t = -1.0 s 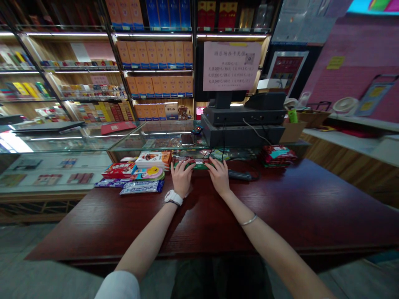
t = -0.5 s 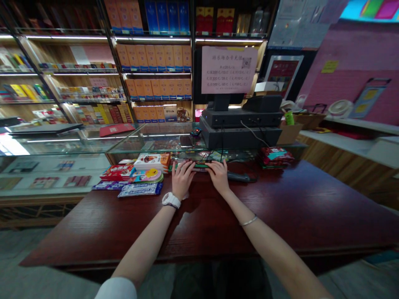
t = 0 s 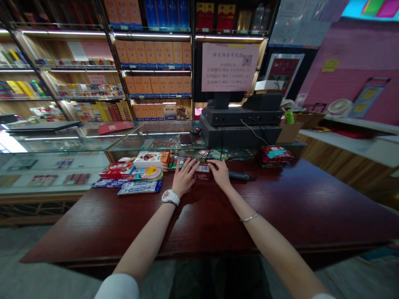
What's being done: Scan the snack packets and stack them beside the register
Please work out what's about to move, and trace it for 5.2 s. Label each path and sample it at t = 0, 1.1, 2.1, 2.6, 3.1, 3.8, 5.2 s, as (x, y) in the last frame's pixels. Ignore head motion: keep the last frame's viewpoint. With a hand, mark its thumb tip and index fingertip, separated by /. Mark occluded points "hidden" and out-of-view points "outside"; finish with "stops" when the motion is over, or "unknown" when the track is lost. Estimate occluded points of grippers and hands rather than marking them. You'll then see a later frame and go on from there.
red and green snack packet: (202, 171) (196, 171) (201, 167) (200, 166) (200, 167) (197, 166) (194, 164)
black handheld barcode scanner: (233, 174) (233, 174) (233, 174) (233, 174) (231, 173) (230, 165) (221, 171)
right hand: (210, 162)/(206, 163) (204, 179)/(201, 169) (224, 176)/(224, 159) (226, 180)/(223, 165) (228, 177)/(224, 166) (228, 172)/(227, 157) (223, 178)/(220, 161)

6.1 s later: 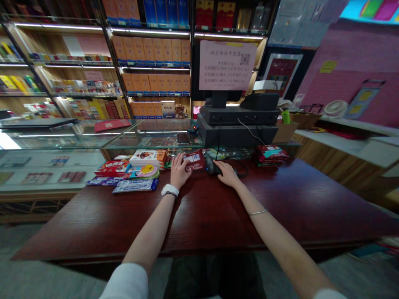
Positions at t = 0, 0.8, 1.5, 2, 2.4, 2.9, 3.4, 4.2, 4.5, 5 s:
red and green snack packet: (193, 162) (206, 169) (202, 166) (197, 164) (198, 164) (199, 167) (200, 165) (204, 162) stops
black handheld barcode scanner: (214, 168) (223, 170) (234, 173) stops
left hand: (189, 169)/(190, 164) (200, 177)/(205, 172) (196, 169)/(201, 162) (189, 167)/(193, 169) (191, 169)/(198, 166) (193, 171)/(197, 163) (195, 170)/(200, 168) (201, 172)/(199, 162) (204, 175)/(201, 163) (201, 173)/(197, 162)
right hand: (219, 174)/(213, 160) (215, 172)/(212, 156) (207, 168)/(204, 167) (200, 174)/(204, 159) (202, 174)/(203, 161) (205, 170)/(203, 167) (209, 170)/(203, 168) (213, 169)/(209, 162) (210, 169)/(212, 155) (208, 171)/(207, 161)

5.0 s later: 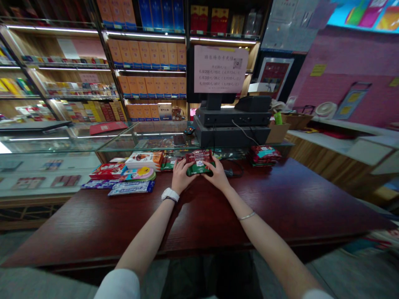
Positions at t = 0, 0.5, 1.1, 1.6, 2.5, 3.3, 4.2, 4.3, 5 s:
red and green snack packet: (199, 162) (202, 161) (242, 162) (272, 173) (276, 178) (270, 173) stops
left hand: (197, 174)/(193, 163) (197, 171)/(195, 160) (237, 173)/(235, 163) (269, 186)/(268, 175) (277, 188)/(269, 176) (277, 190)/(275, 180) (273, 190)/(271, 177) (266, 187)/(269, 176) (193, 174)/(204, 161)
right hand: (204, 172)/(203, 162) (206, 170)/(204, 161) (246, 173)/(247, 164) (278, 184)/(276, 174) (283, 187)/(278, 178) (280, 187)/(274, 177) (281, 184)/(277, 175) (286, 186)/(277, 174) (226, 174)/(214, 160)

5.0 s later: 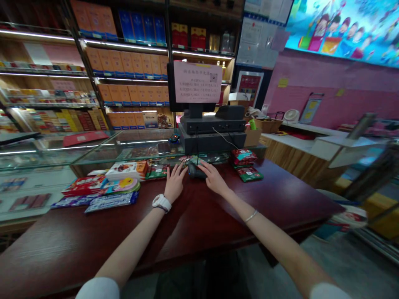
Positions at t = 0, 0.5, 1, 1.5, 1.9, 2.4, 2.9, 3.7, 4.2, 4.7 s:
red and green snack packet: (158, 172) (158, 172) (158, 172) (158, 172) (160, 175) (160, 175) (161, 174) (169, 161) (180, 161) (178, 162)
left hand: (178, 180)/(188, 167) (158, 181)/(159, 168) (156, 183)/(154, 171) (157, 184)/(156, 174) (157, 183)/(154, 175) (156, 183)/(154, 175) (159, 182)/(157, 177) (165, 174)/(164, 171) (174, 171)/(174, 170) (171, 175)/(174, 171)
right hand: (209, 178)/(197, 166) (173, 178)/(166, 166) (168, 182)/(165, 170) (168, 182)/(165, 173) (168, 182)/(166, 171) (167, 181)/(165, 173) (167, 181)/(165, 175) (178, 171)/(176, 164) (189, 171)/(186, 164) (188, 173)/(185, 165)

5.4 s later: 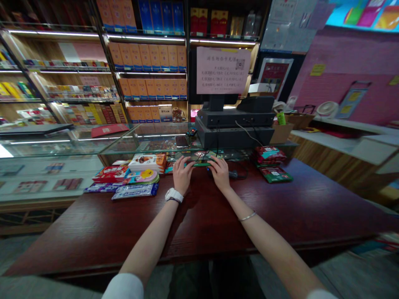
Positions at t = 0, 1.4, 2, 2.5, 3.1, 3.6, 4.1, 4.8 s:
red and green snack packet: (201, 163) (198, 172) (195, 168) (194, 167) (193, 168) (191, 166) stops
black handheld barcode scanner: (229, 174) (229, 174) (229, 174) (229, 174) (216, 171) (218, 164) (213, 169) (212, 169)
left hand: (193, 167)/(195, 163) (194, 179)/(196, 170) (193, 177)/(192, 169) (191, 176)/(190, 170) stops
right hand: (210, 166)/(206, 163) (205, 178)/(199, 169) (206, 171)/(203, 161) (219, 177)/(218, 165) (223, 178)/(217, 167) (221, 171)/(218, 160) (217, 175)/(214, 165) (216, 176)/(213, 166)

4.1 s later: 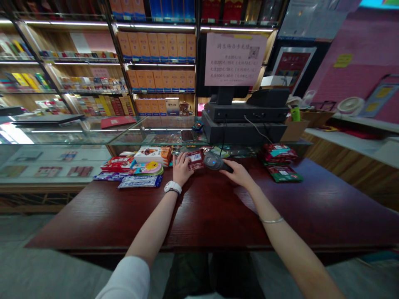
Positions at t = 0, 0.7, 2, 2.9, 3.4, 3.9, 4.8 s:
red and green snack packet: (194, 159) (195, 160) (196, 161) (207, 165) (208, 168) (206, 162) (200, 168)
black handheld barcode scanner: (218, 164) (215, 163) (219, 167) (237, 173) stops
left hand: (191, 170)/(192, 163) (191, 170)/(192, 163) (193, 170)/(194, 163) (202, 173)/(203, 168) (202, 173)/(205, 166) (199, 166)/(200, 163) (189, 165)/(194, 169)
right hand: (221, 171)/(218, 160) (220, 171)/(218, 161) (224, 173)/(220, 159) (214, 165)/(217, 154) (215, 161)/(216, 160) (215, 162)/(214, 161) (203, 176)/(201, 166)

